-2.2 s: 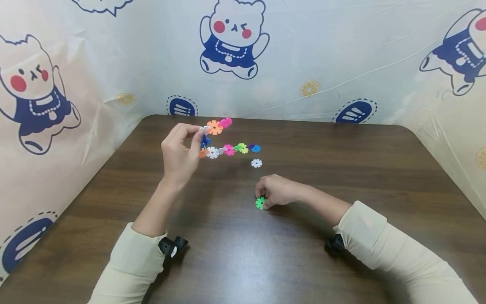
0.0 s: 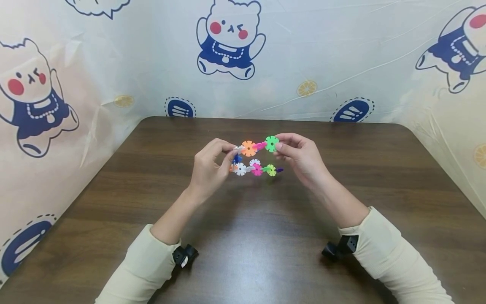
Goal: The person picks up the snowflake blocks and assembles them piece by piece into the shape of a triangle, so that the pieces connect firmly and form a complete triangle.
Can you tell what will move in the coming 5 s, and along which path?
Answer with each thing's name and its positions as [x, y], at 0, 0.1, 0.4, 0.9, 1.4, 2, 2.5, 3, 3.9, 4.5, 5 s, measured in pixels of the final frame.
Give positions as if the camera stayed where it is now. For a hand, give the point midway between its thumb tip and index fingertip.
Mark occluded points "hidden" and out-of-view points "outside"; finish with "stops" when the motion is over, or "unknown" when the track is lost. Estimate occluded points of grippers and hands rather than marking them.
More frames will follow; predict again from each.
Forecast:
multicolored snowflake block chain: [251, 161] [251, 161] [250, 160] [246, 160] [249, 159] [216, 142] [193, 135] [198, 137] [213, 145] [233, 162] [242, 167]
green snowflake block: [272, 144] [272, 144] [270, 145] [267, 148] [268, 146] [227, 119] [198, 108] [204, 110] [224, 121] [251, 144] [261, 152]
white snowflake block: [255, 163] [255, 163] [255, 163] [255, 163] [255, 163] [255, 163] [253, 163] [253, 163] [262, 159] [275, 144] [275, 148]
left hand: [230, 151] [230, 151] [229, 149] [228, 149] [231, 150] [192, 135] [166, 127] [170, 128] [190, 136] [211, 151] [219, 157]
right hand: [268, 142] [268, 142] [266, 143] [263, 147] [265, 145] [254, 145] [246, 160] [246, 164] [258, 156] [274, 143] [275, 148]

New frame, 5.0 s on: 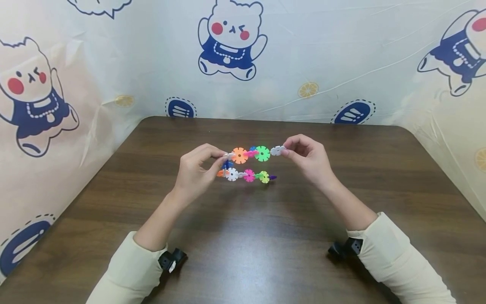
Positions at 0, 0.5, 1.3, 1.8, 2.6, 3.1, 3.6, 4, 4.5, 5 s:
multicolored snowflake block chain: [243, 168] [243, 168] [242, 170] [240, 171] [246, 176] [248, 180] [239, 176] [229, 179] stops
green snowflake block: [262, 154] [262, 153] [260, 153] [260, 154] [258, 154] [248, 158] [235, 163] [224, 165] stops
white snowflake block: [277, 150] [276, 152] [274, 153] [271, 153] [268, 152] [257, 157] [243, 155] [231, 157] stops
left hand: [220, 158] [219, 158] [218, 157] [218, 156] [237, 147] [249, 157] [232, 157] [221, 160] stops
right hand: [276, 150] [275, 151] [271, 152] [268, 152] [266, 150] [254, 154] [254, 140] [253, 134] [249, 147] [248, 149]

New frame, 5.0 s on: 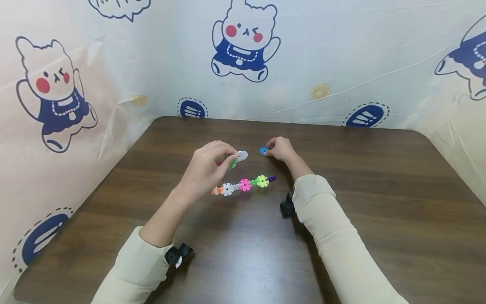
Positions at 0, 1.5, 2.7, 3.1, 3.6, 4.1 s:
multicolored snowflake block chain: [238, 178] [247, 182] [250, 177] [251, 176] [249, 174] [253, 167]
green snowflake block: [234, 164] [245, 168] hidden hidden [237, 160] [238, 155]
white snowflake block: [242, 156] [252, 160] [255, 158] [254, 156] [249, 153] [244, 145]
blue snowflake block: [264, 151] [270, 154] [265, 154] [263, 154] [259, 150] [254, 140]
left hand: [230, 159] [242, 163] [245, 162] [244, 160] [239, 156] [233, 147]
right hand: [259, 150] [267, 152] [260, 154] [259, 154] [268, 152] [285, 155]

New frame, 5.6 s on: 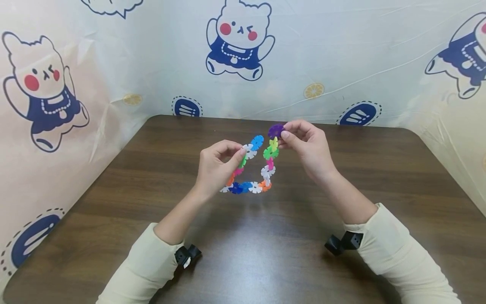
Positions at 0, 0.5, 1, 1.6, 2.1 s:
right hand: [274, 132] [271, 138] [269, 139] [266, 141] [265, 143]

